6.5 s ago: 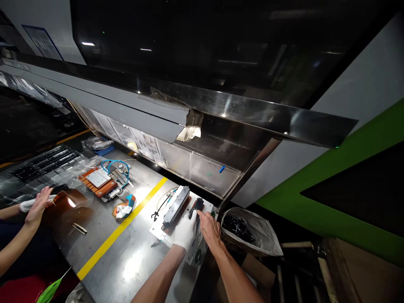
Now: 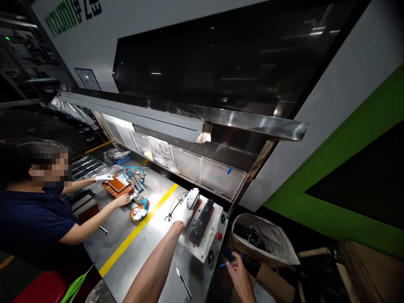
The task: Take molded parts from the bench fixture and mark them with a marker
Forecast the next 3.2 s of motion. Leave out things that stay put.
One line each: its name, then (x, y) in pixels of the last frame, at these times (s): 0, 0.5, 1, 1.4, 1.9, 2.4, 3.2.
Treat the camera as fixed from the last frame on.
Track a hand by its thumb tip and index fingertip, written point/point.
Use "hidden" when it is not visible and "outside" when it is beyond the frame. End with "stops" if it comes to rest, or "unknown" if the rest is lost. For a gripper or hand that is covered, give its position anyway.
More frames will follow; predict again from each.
black rectangular molded frame: (187, 224) outside outside outside outside outside outside
blue marker pen: (229, 261) outside outside outside outside outside outside
right hand: (228, 261)/(230, 254) (268, 300)/(255, 296) outside outside outside outside outside

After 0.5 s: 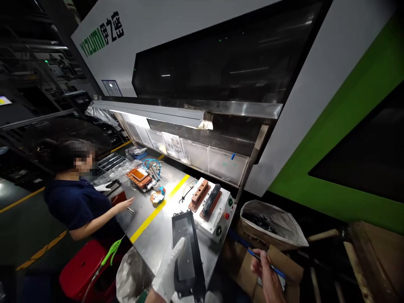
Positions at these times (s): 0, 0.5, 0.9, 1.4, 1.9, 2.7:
black rectangular molded frame: (187, 255) outside outside outside (190, 282) (179, 274)
blue marker pen: (265, 262) (259, 268) (271, 283) (253, 276) outside outside
left hand: (185, 239)/(188, 237) outside/(202, 290) outside/(210, 299) outside (188, 288)/(188, 275) (180, 280)/(171, 274)
right hand: (262, 251)/(254, 253) (247, 261)/(241, 270) (252, 277)/(251, 285) (235, 276)/(233, 281) outside outside

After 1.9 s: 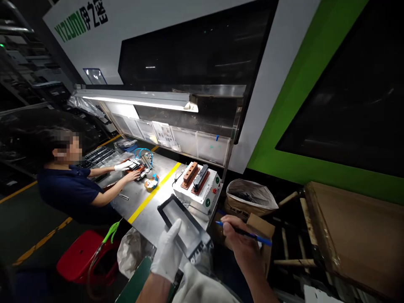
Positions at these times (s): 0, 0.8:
black rectangular molded frame: (184, 227) (174, 223)
blue marker pen: (244, 233) (225, 259)
left hand: (182, 220)/(181, 216) (176, 216)/(169, 215)
right hand: (226, 224)/(223, 224) (207, 253)/(204, 253)

